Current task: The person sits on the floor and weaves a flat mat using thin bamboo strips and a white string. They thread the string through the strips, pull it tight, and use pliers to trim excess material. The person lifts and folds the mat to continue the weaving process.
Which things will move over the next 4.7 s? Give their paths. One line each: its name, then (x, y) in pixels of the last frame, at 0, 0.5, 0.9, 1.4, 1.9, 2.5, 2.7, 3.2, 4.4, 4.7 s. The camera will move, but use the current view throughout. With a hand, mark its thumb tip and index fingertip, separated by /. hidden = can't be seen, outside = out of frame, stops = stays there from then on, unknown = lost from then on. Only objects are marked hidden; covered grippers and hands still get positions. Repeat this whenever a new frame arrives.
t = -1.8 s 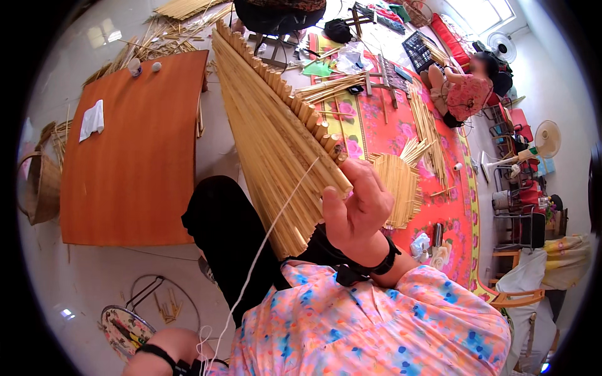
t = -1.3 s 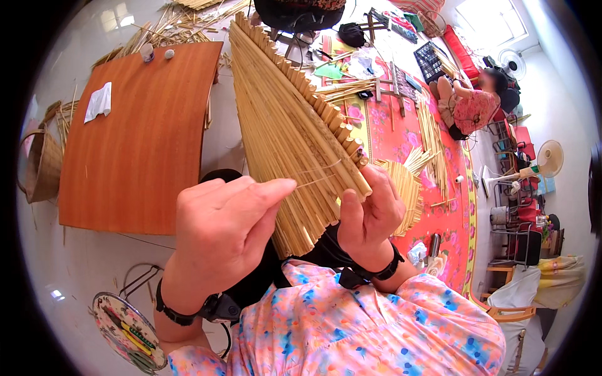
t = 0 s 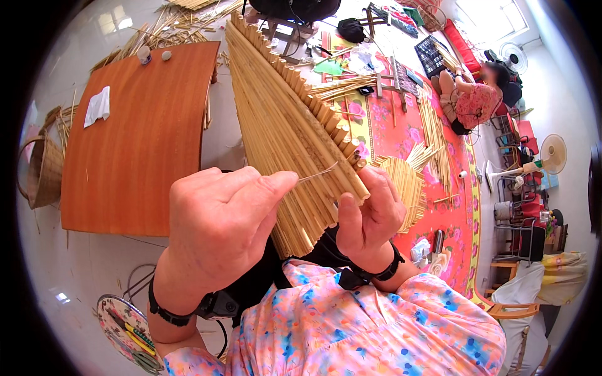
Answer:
bamboo strip mat: (288, 139) (288, 135) (283, 137) (269, 120) (266, 115) (261, 117) (257, 119) (260, 119) (255, 117) (258, 111)
white string with needle: (315, 175) (311, 175) (277, 183) (182, 227) (152, 261) (151, 262) (149, 274) hidden (186, 202) (197, 194)
left hand: (269, 196)/(285, 179) (266, 192)/(282, 175) (259, 193)/(272, 179) (200, 208)/(213, 194) (189, 217)/(199, 205) (194, 211)/(197, 201) (194, 211)/(192, 203) (181, 210)/(181, 202) (192, 199)/(183, 189) (200, 200)/(195, 183)
right hand: (339, 193)/(356, 166) (336, 192)/(353, 166) (318, 200)/(337, 164) (277, 225)/(280, 178) (262, 213)/(264, 189) (253, 215)/(258, 192) (244, 220)/(245, 197) (242, 215)/(246, 189) (242, 216)/(241, 190) (243, 230)/(245, 187)

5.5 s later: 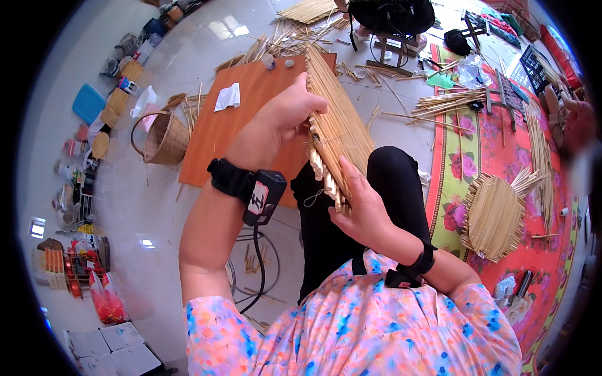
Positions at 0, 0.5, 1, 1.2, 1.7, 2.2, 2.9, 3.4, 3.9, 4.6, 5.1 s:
bamboo strip mat: (337, 127) (277, 143) (227, 179) (237, 174) (255, 173) (282, 170) (285, 174) (285, 172) (296, 167) stops
white string with needle: (314, 196) (314, 196) (314, 196) (314, 196) (314, 196) (314, 196) (314, 196) (262, 244) (301, 226) stops
left hand: (329, 104)/(316, 76) (239, 156)/(218, 100) (208, 220)/(179, 189) (221, 216)/(196, 198) (252, 207)/(227, 199) (277, 212)/(255, 197) (297, 239)/(288, 225) (315, 233)/(315, 221) (288, 220)/(286, 208) (217, 237)/(210, 231) (217, 269)/(218, 273)
right hand: (335, 210)/(346, 157) (319, 231)/(297, 186) (302, 202)/(261, 193) (310, 179)/(280, 168) (357, 189)/(354, 173) (336, 189)/(329, 206) (327, 198)/(324, 204) (327, 199)/(323, 206) (337, 193)/(334, 197) (372, 180)/(371, 184) (351, 187)/(348, 194)

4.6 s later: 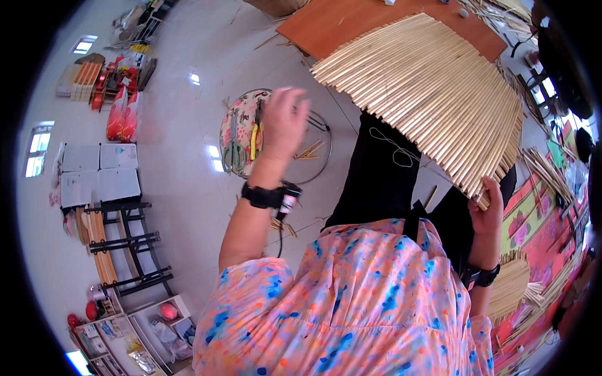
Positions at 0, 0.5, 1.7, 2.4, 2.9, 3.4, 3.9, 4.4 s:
bamboo strip mat: (433, 94) (440, 98) (462, 113) (463, 109) (462, 103) (454, 102) (457, 100) (464, 102)
white string with needle: (400, 153) (400, 153) (400, 153) (435, 196) (457, 164) stops
yellow and green pliers: (257, 132) (262, 128) (499, 193) (537, 200) (592, 215) (339, 127) (358, 160) (358, 160)
left hand: (304, 103)/(302, 93) (266, 135)/(264, 140) (380, 189)/(407, 174) (378, 189)/(396, 180) (365, 165)/(396, 151) (272, 149)/(274, 131) (263, 130)/(254, 121) (446, 152)/(437, 146)
right hand: (488, 176)/(483, 178) (473, 165)/(465, 169) (465, 169)/(455, 172) (456, 172)/(452, 173) (460, 168)/(455, 171) stops

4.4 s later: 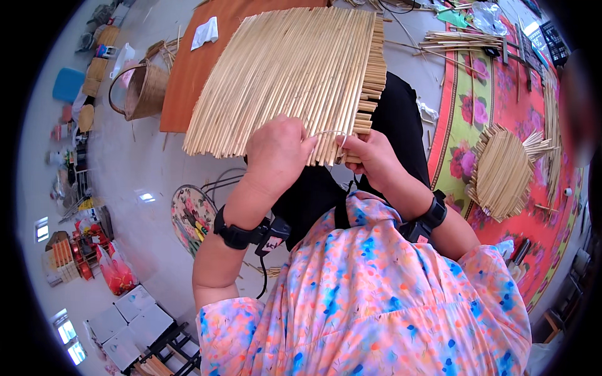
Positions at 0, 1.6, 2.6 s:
bamboo strip mat: (292, 81) (282, 91) (295, 80)
white string with needle: (328, 133) (260, 138) (315, 127)
left hand: (309, 138)/(299, 140) (154, 53)/(160, 33) (311, 136)/(308, 133)

